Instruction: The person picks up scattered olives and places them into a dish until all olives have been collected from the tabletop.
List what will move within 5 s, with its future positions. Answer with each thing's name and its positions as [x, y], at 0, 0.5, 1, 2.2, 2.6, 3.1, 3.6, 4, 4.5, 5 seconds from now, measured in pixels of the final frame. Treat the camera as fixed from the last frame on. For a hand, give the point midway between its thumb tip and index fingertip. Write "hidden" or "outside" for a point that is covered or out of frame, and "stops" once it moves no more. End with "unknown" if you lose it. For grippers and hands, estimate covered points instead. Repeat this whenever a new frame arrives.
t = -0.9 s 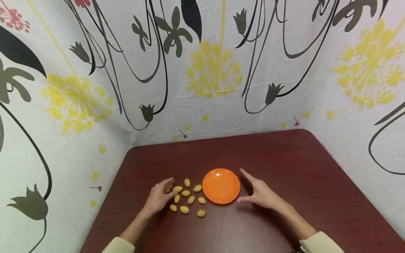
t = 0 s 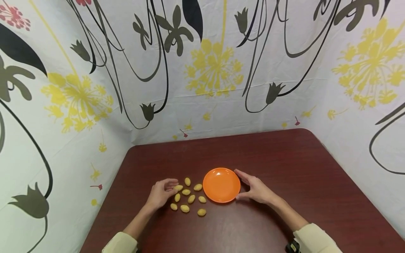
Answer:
yellow-green olive: [178, 188] [178, 187] [177, 183] [205, 169] [216, 171] [224, 174] stops
left hand: [181, 186] [182, 185] [180, 181] [209, 168] [220, 169] [229, 173] [230, 173] [230, 173] [228, 171] [218, 169]

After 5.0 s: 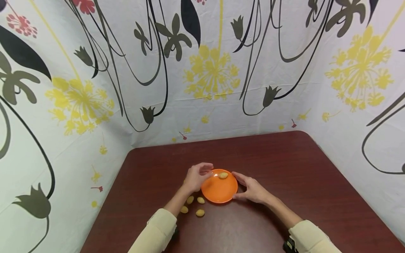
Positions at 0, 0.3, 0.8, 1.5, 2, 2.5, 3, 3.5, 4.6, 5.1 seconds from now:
yellow-green olive: [197, 188] [197, 188] [197, 188] [197, 188] [198, 188] [197, 188] [198, 188] [195, 183] [214, 179] [220, 181]
left hand: [216, 169] [207, 169] [199, 175] [201, 184] [202, 185] [202, 187] [202, 186] [199, 181] [218, 177] [225, 179]

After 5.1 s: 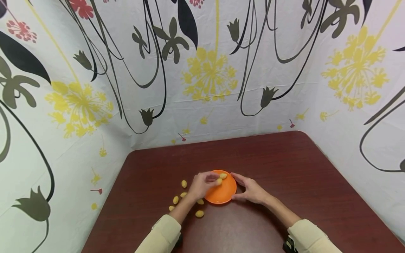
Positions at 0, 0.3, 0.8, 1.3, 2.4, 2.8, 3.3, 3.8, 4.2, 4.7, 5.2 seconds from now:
left hand: [224, 179] [225, 180] [226, 182] [226, 181] [225, 180] [225, 180] [225, 180] [223, 177] [216, 175] [205, 176] [194, 176]

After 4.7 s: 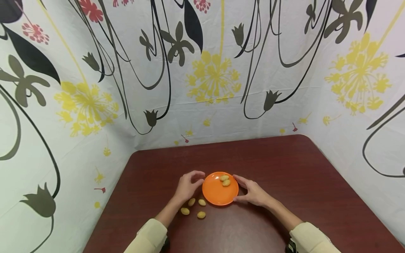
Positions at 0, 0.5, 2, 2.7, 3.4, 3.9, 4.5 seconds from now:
yellow-green olive: hidden hidden [187, 185] [188, 185] [189, 184] [196, 180] [207, 180]
left hand: [208, 177] [196, 177] [193, 184] [193, 184] [194, 182] [201, 179] [213, 179]

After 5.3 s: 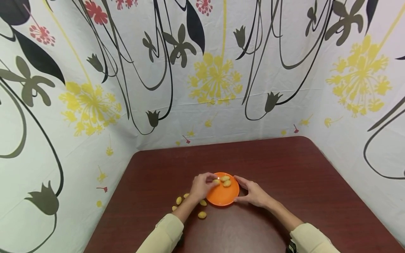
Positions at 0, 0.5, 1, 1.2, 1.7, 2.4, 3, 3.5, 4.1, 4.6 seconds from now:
left hand: [222, 180] [223, 180] [223, 179] [223, 179] [210, 174] [194, 186] [192, 191] [192, 192] stops

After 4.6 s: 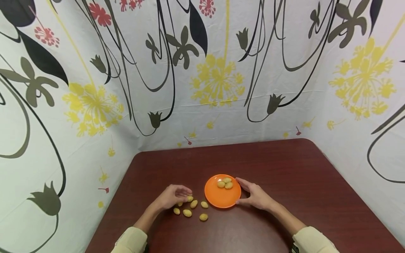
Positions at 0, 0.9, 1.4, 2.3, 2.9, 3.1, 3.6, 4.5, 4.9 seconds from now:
yellow-green olive: [189, 198] [190, 195] [191, 192] [199, 184] [208, 179] [211, 179] [216, 180] stops
left hand: [194, 196] [195, 194] [196, 190] [204, 182] [213, 178] [215, 177] [220, 177] stops

